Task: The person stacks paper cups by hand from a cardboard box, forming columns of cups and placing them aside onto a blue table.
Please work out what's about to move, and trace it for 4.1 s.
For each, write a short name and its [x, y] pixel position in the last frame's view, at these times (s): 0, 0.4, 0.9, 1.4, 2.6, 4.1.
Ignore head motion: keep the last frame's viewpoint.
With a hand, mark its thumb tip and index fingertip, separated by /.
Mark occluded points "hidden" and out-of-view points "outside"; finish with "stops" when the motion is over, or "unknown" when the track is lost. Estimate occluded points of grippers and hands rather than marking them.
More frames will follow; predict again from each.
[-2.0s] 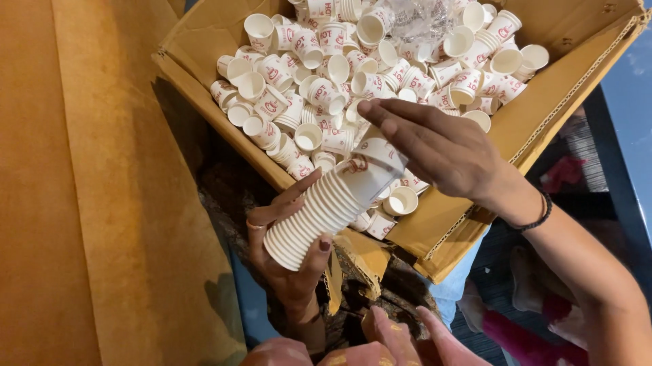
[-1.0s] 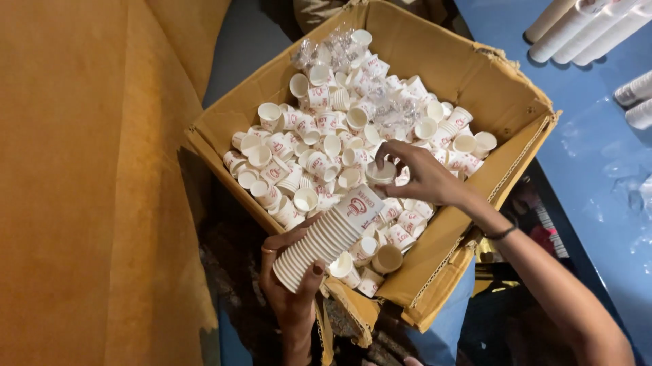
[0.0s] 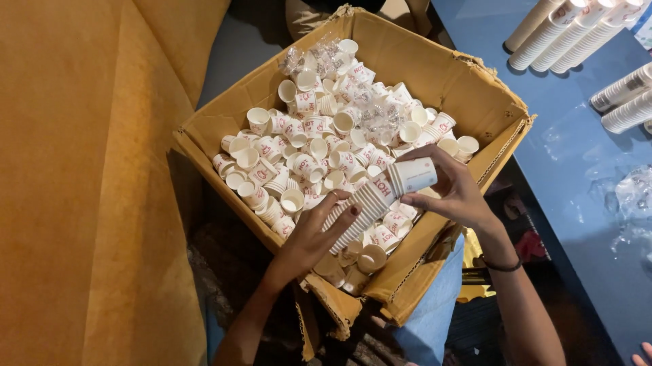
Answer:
tall stack of paper cups: [359, 208] [352, 245] [349, 248] [348, 235] [336, 227] [337, 226]
left hand: [353, 214]/[355, 205] [369, 238]/[369, 227] [365, 242]/[357, 232] [358, 226]/[363, 208] [342, 212]/[351, 213] [347, 215]/[349, 199]
right hand: [404, 206]/[402, 166] [380, 250]/[361, 214] [382, 255]/[371, 203] [374, 243]/[360, 208] [362, 214]/[368, 177] [352, 232]/[358, 186]

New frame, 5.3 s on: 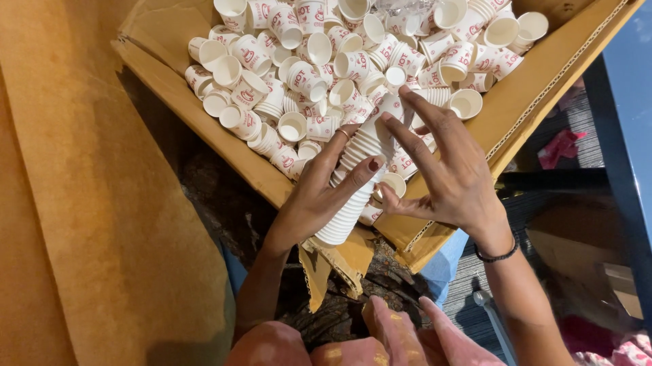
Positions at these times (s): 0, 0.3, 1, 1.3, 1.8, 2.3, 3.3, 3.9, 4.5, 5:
tall stack of paper cups: [360, 173] [358, 171] [359, 173] [358, 172] [356, 170] [356, 167] [353, 164] [351, 158] [350, 156] [346, 144]
left hand: [375, 162]/[373, 123] [374, 161]/[368, 119] [375, 166]/[368, 119] [371, 163]/[361, 119] [371, 159]/[365, 119] [367, 158]/[360, 115] [366, 154]/[360, 111] [359, 148]/[356, 110] [356, 146]/[354, 108] [345, 144]/[340, 97]
right hand: [376, 183]/[389, 115] [367, 201]/[382, 115] [372, 186]/[384, 117] [364, 208]/[378, 115] [359, 207]/[373, 117] [361, 218]/[374, 113] [359, 221]/[374, 112] [358, 226]/[373, 115] [356, 233]/[371, 116] [351, 223]/[375, 115]

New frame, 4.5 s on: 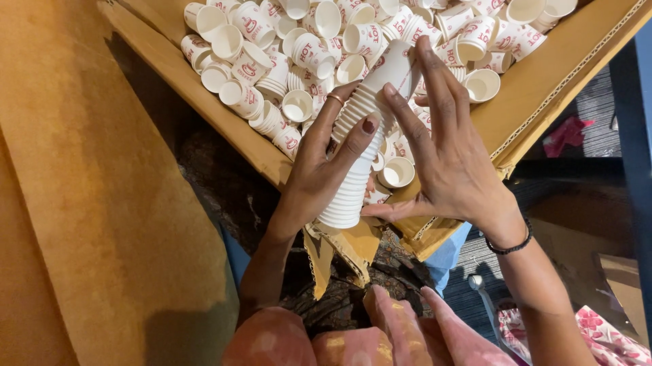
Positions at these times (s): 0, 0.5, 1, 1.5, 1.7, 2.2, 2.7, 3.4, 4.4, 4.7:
tall stack of paper cups: [361, 135] [357, 122] [315, 112] [317, 104] [315, 95] [381, 122] [513, 131] [553, 106] [518, 114] [490, 118]
white paper cup with red print: hidden hidden hidden [359, 232] [426, 170] hidden hidden hidden hidden hidden
left hand: [369, 123]/[367, 82] [358, 121]/[352, 68] [297, 102]/[303, 59] [296, 92]/[316, 73] [297, 95]/[313, 65] [372, 122]/[373, 72] [449, 63]/[447, 52] outside outside [407, 7]/outside
right hand: [362, 218]/[388, 91] [357, 207]/[392, 89] [350, 211]/[361, 194] [377, 237]/[393, 230] [420, 191]/[449, 171] [356, 215]/[374, 134] [472, 178]/[516, 110] [579, 161]/[570, 83] [527, 158]/[549, 88] [509, 163]/[509, 94]

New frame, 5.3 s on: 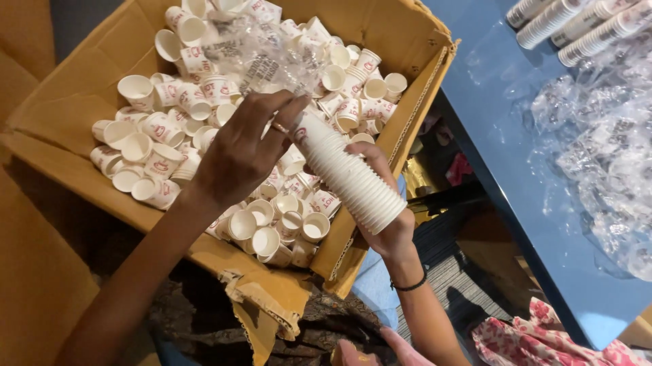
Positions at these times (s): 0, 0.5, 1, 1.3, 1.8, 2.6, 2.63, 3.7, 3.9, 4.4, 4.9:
tall stack of paper cups: [346, 173] [377, 175] [363, 178] [346, 186] [318, 197] [304, 170] [305, 170] [302, 200] [304, 198] [304, 197] [466, 138]
clear plastic sleeve: [260, 59] [242, 84] [265, 92] [249, 129] [253, 147] [287, 157] [289, 158] [303, 198] [305, 196] [304, 191] [466, 138]
left hand: [292, 129]/[301, 101] [298, 153]/[321, 123] [293, 140]/[279, 107] [284, 152]/[282, 130] [255, 149]/[260, 121] [334, 210]/[347, 196] [336, 212]/[350, 199] [295, 229]/[297, 186] [285, 226]/[299, 192] [289, 236]/[295, 205] [331, 250]/[295, 190]
right hand: [387, 201]/[353, 150] [423, 199]/[370, 142] [422, 210]/[355, 145] [370, 219]/[344, 149] [338, 227]/[313, 157] [331, 207]/[345, 184] [329, 208]/[346, 184] [335, 231]/[326, 204] [324, 236]/[316, 216] [315, 238]/[317, 212] [422, 184]/[446, 142]

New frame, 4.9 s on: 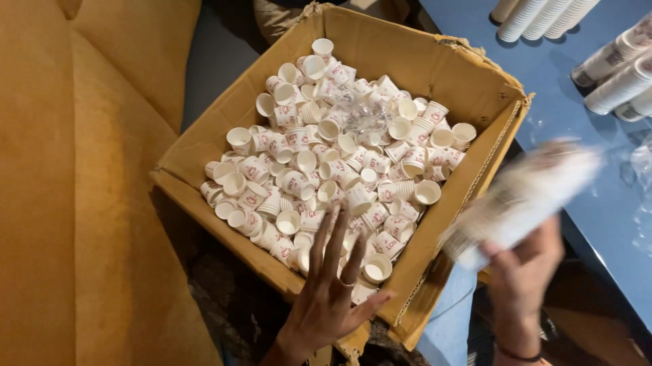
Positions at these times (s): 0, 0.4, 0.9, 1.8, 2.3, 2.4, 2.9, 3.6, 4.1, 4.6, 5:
tall stack of paper cups: [522, 203] [618, 149] [535, 147] stops
clear plastic sleeve: [522, 203] [618, 149] [535, 147] stops
short stack of paper cups: hidden hidden hidden hidden [294, 218] [290, 217] [301, 219] [289, 202] stops
left hand: [396, 295]/[366, 238] [386, 306]/[366, 270] [381, 295]/[360, 276] [373, 292]/[368, 282] [314, 237]/[289, 191] [313, 236]/[282, 190] [311, 231]/[290, 204] [301, 221]/[273, 189] [292, 214]/[263, 188] [296, 216]/[269, 194] [296, 212]/[268, 192]
right hand: [489, 236]/[514, 195] [571, 164]/[636, 153] [611, 128]/outside [314, 204]/[297, 195] [329, 207]/[317, 181] [329, 206]/[320, 177] [350, 215]/[359, 195] [314, 176]/[299, 167] [326, 168]/[322, 149] [342, 206]/[327, 191] [321, 195]/[316, 171]

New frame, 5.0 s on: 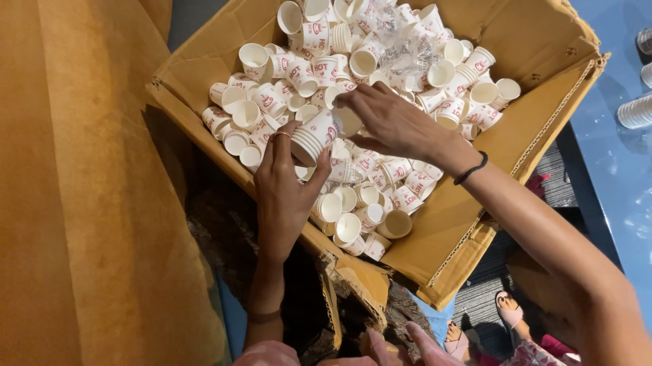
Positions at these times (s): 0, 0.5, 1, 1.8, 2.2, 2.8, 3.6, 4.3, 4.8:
short stack of paper cups: [313, 138] [322, 163] [323, 162] [319, 152] [318, 153] [310, 157] [316, 157] [335, 159] [327, 160]
few nested paper cups: [347, 119] [337, 135] hidden hidden hidden hidden hidden hidden hidden
few nested paper cups: hidden hidden hidden [348, 92] [355, 111] hidden hidden hidden hidden
left hand: [326, 150]/[294, 121] [334, 168]/[312, 143] [332, 169]/[320, 147] [330, 160]/[308, 128] [334, 161]/[306, 127] [327, 161]/[293, 143] [333, 160]/[302, 141] [350, 171]/[316, 143] [344, 168]/[309, 144]
right hand: [350, 133]/[347, 103] [345, 147]/[324, 108] [353, 125]/[347, 91] [355, 115]/[352, 75] [359, 133]/[347, 90] [343, 130]/[331, 105] [350, 128]/[332, 105] [467, 121]/[463, 113] [394, 193]/[389, 165]

